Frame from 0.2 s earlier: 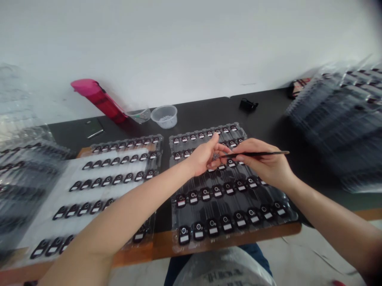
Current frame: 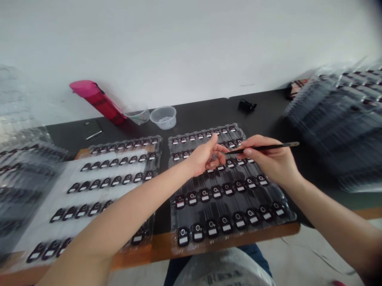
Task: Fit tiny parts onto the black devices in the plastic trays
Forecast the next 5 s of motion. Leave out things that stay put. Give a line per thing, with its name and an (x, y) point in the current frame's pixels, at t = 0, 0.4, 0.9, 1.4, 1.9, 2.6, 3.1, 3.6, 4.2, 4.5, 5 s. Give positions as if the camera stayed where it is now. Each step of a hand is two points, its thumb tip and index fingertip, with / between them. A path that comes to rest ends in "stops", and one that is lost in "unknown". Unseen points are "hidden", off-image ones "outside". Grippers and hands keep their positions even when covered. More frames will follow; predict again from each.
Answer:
black tweezers: (261, 148) (262, 138) (257, 140) (255, 140) (255, 140) (270, 139) (250, 146) (247, 149) (258, 137) (245, 138) (241, 139)
left hand: (216, 132)/(229, 152) (230, 136)/(228, 137) (232, 139)/(227, 134) (233, 140)/(227, 135) (234, 141)/(227, 135) (224, 123)/(232, 138) (215, 127)/(229, 145) (217, 132)/(227, 153) (220, 135)/(220, 148) (222, 140)/(218, 135) (224, 143)/(219, 137)
right hand: (246, 151)/(244, 145) (249, 137)/(249, 135) (245, 140)/(243, 138) (244, 141)/(242, 138) (244, 141)/(242, 138) (254, 140)/(253, 135) (235, 148)/(231, 144) (232, 153)/(227, 149) (240, 140)/(239, 137) (233, 140)/(232, 138) (232, 141)/(229, 139)

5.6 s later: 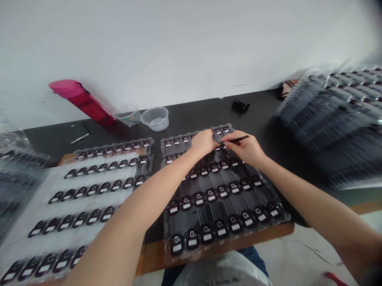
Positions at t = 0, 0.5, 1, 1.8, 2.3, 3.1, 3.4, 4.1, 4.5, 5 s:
black tweezers: (234, 141) (255, 137) (236, 151) (234, 152) (232, 155) (226, 142) (225, 143) (224, 144) (226, 142) (242, 138)
left hand: (219, 145)/(213, 137) (215, 125)/(218, 139) (200, 130)/(216, 151) (199, 133)/(216, 155) (203, 136)/(216, 161) (208, 142)/(203, 136) (210, 145)/(204, 137) (210, 148)/(204, 138) (209, 147)/(205, 140) (198, 125)/(207, 142)
right hand: (226, 143)/(223, 141) (238, 138)/(237, 133) (222, 155)/(217, 151) (219, 156)/(214, 153) (218, 160)/(212, 157) (216, 145)/(213, 144) (216, 145)/(213, 145) (216, 146)/(212, 146) (217, 145)/(214, 144) (226, 141)/(223, 138)

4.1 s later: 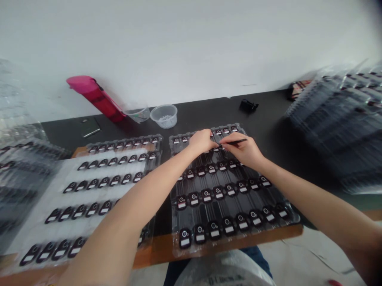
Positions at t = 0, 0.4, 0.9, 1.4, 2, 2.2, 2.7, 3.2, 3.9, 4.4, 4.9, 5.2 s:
black tweezers: (233, 142) (236, 141) (255, 136) (239, 155) (236, 155) (236, 154) (241, 138) (223, 139) (221, 141) (228, 140) (230, 141) (231, 141)
left hand: (218, 146)/(212, 137) (217, 146)/(212, 138) (208, 123)/(216, 140) (204, 130)/(219, 153) (206, 131)/(218, 156) (206, 131)/(218, 156) (207, 137)/(207, 146) (208, 145)/(202, 138) (208, 147)/(202, 139) (208, 148)/(203, 141) (203, 141)/(199, 144) (187, 143)/(193, 150)
right hand: (225, 144)/(221, 144) (226, 143)/(223, 142) (238, 139)/(235, 135) (223, 159)/(218, 158) (222, 159)/(217, 157) (222, 157)/(216, 156) (225, 141)/(224, 139) (213, 143)/(211, 141) (213, 145)/(211, 143) (219, 143)/(218, 140) unknown

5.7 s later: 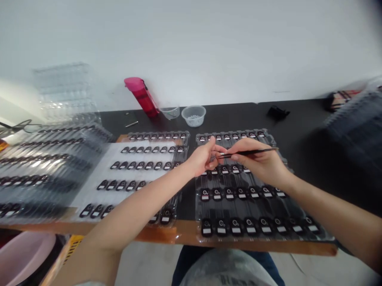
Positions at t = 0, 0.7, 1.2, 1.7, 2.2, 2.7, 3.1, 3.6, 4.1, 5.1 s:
black tweezers: (247, 153) (249, 148) (241, 141) (240, 145) stops
left hand: (214, 136)/(226, 152) (216, 137)/(226, 152) (220, 144)/(216, 143) (222, 148)/(218, 141) stops
right hand: (233, 155)/(230, 154) (235, 151)/(232, 149) (231, 143)/(230, 142) (231, 146)/(229, 145) stops

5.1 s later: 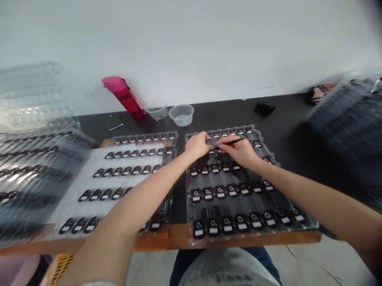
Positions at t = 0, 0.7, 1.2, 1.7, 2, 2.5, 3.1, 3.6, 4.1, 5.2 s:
black tweezers: (230, 143) (232, 141) (236, 135) (219, 147) (215, 146) (210, 147) (215, 147) (218, 147) (218, 143) (216, 143)
left hand: (214, 147)/(208, 139) (213, 147)/(208, 139) (200, 128)/(209, 144) (192, 133)/(203, 149) (191, 133)/(202, 150) (188, 135)/(199, 149) (198, 147)/(196, 154) (200, 147)/(198, 153) (204, 145)/(200, 142) (204, 148)/(201, 143)
right hand: (220, 145)/(218, 145) (221, 143)/(221, 142) (222, 138)/(222, 134) (206, 152)/(203, 150) (201, 151)/(198, 150) (198, 152)/(194, 150) (203, 150)/(198, 149) (205, 150)/(202, 149) (209, 146)/(207, 145) (208, 146)/(205, 146)

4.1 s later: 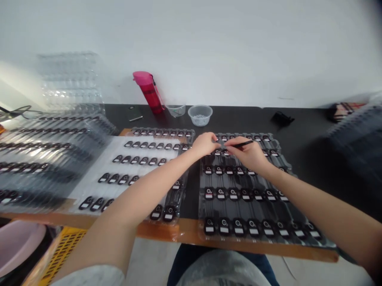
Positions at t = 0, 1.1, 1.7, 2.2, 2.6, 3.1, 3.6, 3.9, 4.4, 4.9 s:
black tweezers: (238, 145) (235, 146) (235, 145) (235, 145) (234, 146) (258, 134) (237, 150) (232, 153) stops
left hand: (221, 146)/(217, 143) (220, 149)/(217, 144) (220, 149)/(217, 143) (220, 149)/(217, 143) (219, 149)/(217, 144) (222, 139)/(219, 144) (207, 136)/(215, 149) (207, 136)/(214, 151) (211, 138)/(216, 152) (212, 139)/(218, 154)
right hand: (228, 147)/(226, 146) (227, 147)/(223, 147) (227, 147)/(224, 147) (226, 148)/(223, 147) (227, 148)/(224, 147) (242, 136)/(241, 135) (222, 153)/(219, 151) (220, 156)/(215, 154) stops

